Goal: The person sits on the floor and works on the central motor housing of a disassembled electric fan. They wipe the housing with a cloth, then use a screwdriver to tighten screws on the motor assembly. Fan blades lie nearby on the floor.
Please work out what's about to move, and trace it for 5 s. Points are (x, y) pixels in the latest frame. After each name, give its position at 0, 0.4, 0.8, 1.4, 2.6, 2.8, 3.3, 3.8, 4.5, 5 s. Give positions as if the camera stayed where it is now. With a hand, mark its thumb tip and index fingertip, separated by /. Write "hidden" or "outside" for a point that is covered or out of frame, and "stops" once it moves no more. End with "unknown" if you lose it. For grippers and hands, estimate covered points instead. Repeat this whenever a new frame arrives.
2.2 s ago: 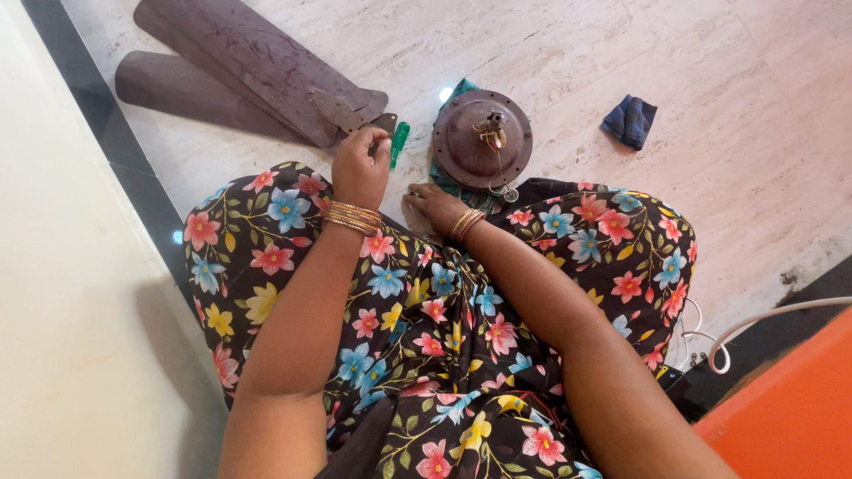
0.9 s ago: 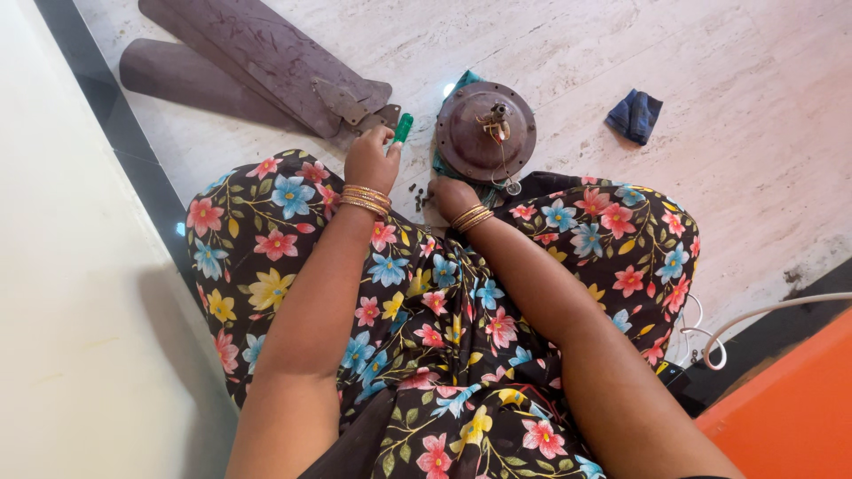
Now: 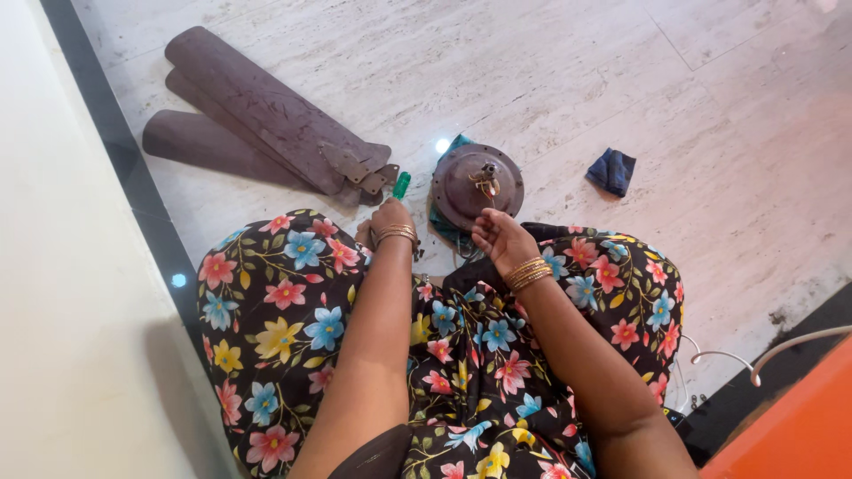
green-handled screwdriver: (397, 197) (406, 199) (437, 179) (524, 199) (518, 200) (519, 199) (520, 204) (513, 206) (503, 209) (506, 210)
left hand: (393, 205)/(392, 208) (407, 213)/(402, 216) (432, 192)/(431, 196) (437, 196)/(435, 200) (422, 196)/(421, 199) stops
right hand: (497, 214)/(488, 213) (479, 224)/(473, 219) (497, 210)/(490, 203) (548, 189)/(548, 188) (536, 191)/(542, 192) (533, 189)/(542, 195) (518, 196)/(536, 192) (509, 198)/(526, 192) (500, 204)/(516, 195) (491, 211)/(516, 184)

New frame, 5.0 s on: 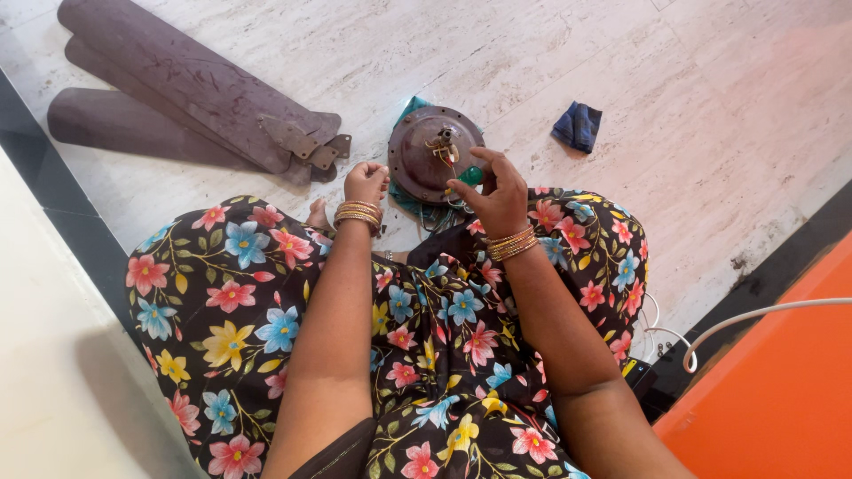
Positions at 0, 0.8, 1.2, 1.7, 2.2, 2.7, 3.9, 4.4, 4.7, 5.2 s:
green-handled screwdriver: (465, 180) (479, 191) (548, 178) (477, 167) (448, 168) (445, 166) (441, 168) (436, 168) (435, 167) (450, 159)
left hand: (385, 168)/(385, 171) (377, 175)/(376, 176) (376, 177)/(375, 180) (380, 177)/(377, 178) (398, 187)/(391, 183) stops
right hand: (448, 182)/(474, 150) (463, 198)/(479, 183) (548, 163)/(569, 155) (463, 156)/(481, 147) (427, 170)/(443, 149) (429, 172)/(446, 139) (433, 166)/(441, 154) (429, 168)/(440, 154) (431, 166)/(438, 157) (457, 144)/(463, 144)

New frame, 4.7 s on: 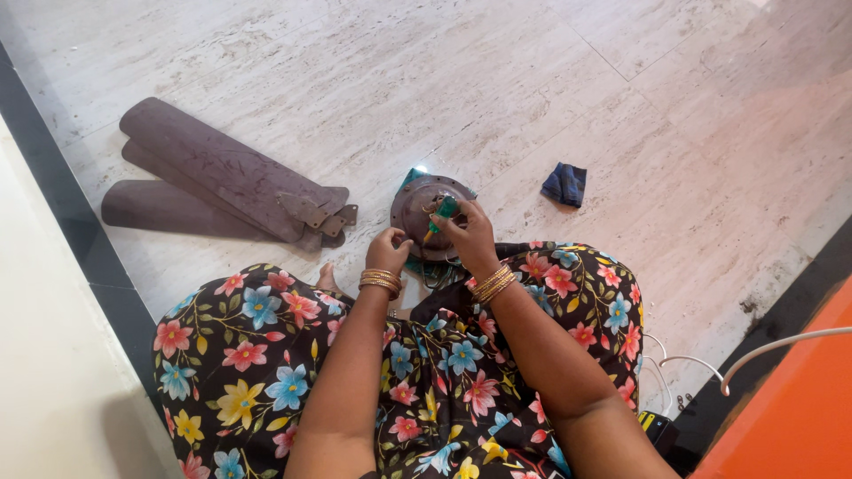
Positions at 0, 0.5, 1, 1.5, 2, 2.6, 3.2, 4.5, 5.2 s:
green-handled screwdriver: (438, 220) (453, 212) (454, 213) (458, 213) (462, 213) (457, 210) (417, 223) (402, 213) (405, 210)
left hand: (411, 242)/(401, 235) (412, 241)/(403, 234) (413, 242)/(404, 236) (419, 248)/(409, 241) (419, 251)/(410, 242) (420, 250)/(413, 240) (428, 230)/(419, 206) (416, 221)/(403, 205) (417, 216)/(402, 201)
right hand: (434, 218)/(440, 211) (457, 199)/(463, 199) (463, 195)/(467, 196) (466, 194)/(472, 193) (470, 196)/(475, 193) (458, 203)/(467, 194) (426, 231)/(428, 208) (458, 209)/(454, 202) (460, 209)/(457, 203)

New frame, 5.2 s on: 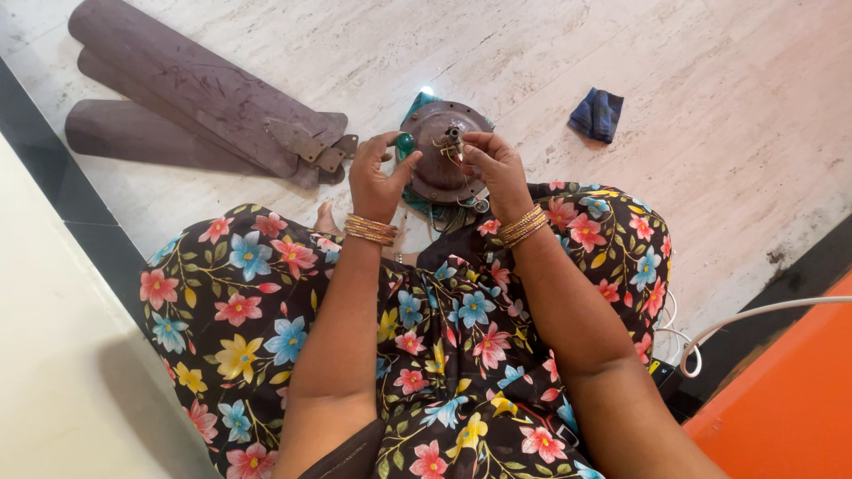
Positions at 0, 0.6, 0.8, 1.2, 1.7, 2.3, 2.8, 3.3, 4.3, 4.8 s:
green-handled screwdriver: (405, 146) (402, 146) (401, 146) (388, 151) (349, 185) (333, 203) (338, 188) (391, 163) (465, 172) (457, 169)
left hand: (419, 155)/(401, 136) (418, 153)/(397, 133) (418, 154)/(398, 132) (401, 143)/(379, 128) (346, 130)/(321, 119) (371, 185)/(371, 182) (360, 160)/(358, 157) (367, 139)/(366, 142) (315, 147)/(292, 163) (321, 156)/(288, 170)
right hand: (468, 147)/(465, 139) (467, 148)/(465, 140) (467, 148)/(464, 139) (468, 147)/(464, 139) (468, 146)/(465, 139) (463, 162)/(456, 153) (448, 189)/(438, 187) (409, 206)/(417, 166) (459, 167)/(472, 162) (456, 159)/(464, 149)

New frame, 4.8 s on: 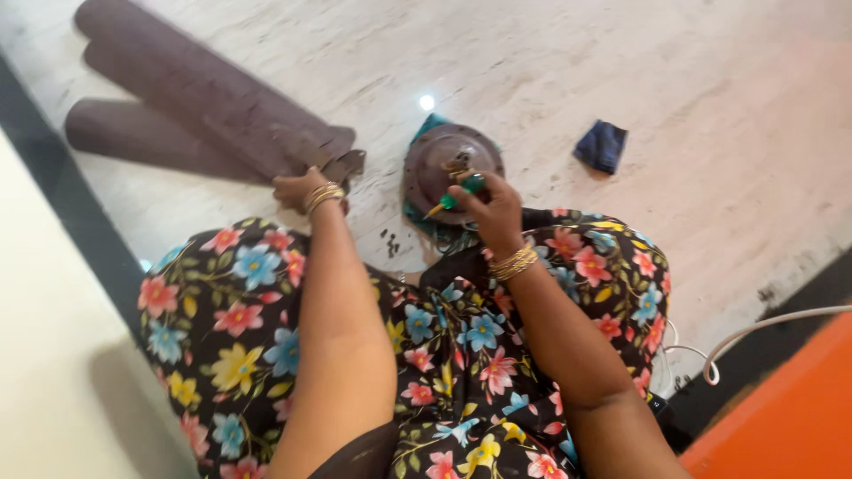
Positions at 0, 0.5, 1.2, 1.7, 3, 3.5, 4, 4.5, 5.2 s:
brown fan blade with metal bracket: (213, 87) (217, 109) (236, 109) (238, 96) (268, 141) (255, 121) (256, 122) (264, 134) (256, 185)
left hand: (314, 170)/(279, 181) (328, 158)/(304, 149) (326, 141)/(340, 153) (335, 139)/(345, 141) (391, 184)/(396, 183) (346, 175)/(322, 182) (341, 166)/(340, 183) (356, 167)/(351, 172) (362, 187)/(355, 198)

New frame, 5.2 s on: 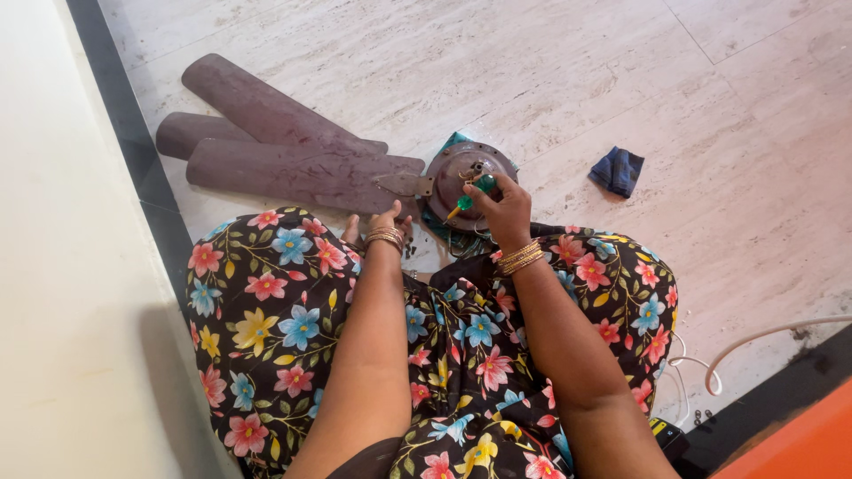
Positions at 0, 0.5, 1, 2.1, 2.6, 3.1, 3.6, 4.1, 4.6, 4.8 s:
green-handled screwdriver: (467, 200) (465, 197) (462, 195) (472, 181) (473, 179) (475, 179) (475, 179) (475, 179) (468, 182) (460, 186)
brown fan blade with metal bracket: (304, 174) (298, 182) (300, 183) (285, 168) (285, 168) (283, 174) (275, 163) (285, 176) (285, 175) (268, 166)
left hand: (397, 199)/(391, 210) (406, 209)/(407, 219) (407, 210)/(403, 219) (446, 210)/(445, 214) (437, 203)/(429, 216) (389, 199)/(379, 196) (388, 200)/(380, 197) (390, 206)/(383, 209) (393, 200)/(364, 207) (422, 188)/(404, 171)
right hand: (466, 188)/(476, 184) (462, 186)/(474, 181) (462, 183)/(473, 181) (477, 167)/(485, 165) (481, 163)/(488, 162) (483, 163)/(489, 163) (486, 161)/(490, 160) (486, 161)/(491, 160) (475, 165)/(482, 166) (466, 171)/(474, 170)

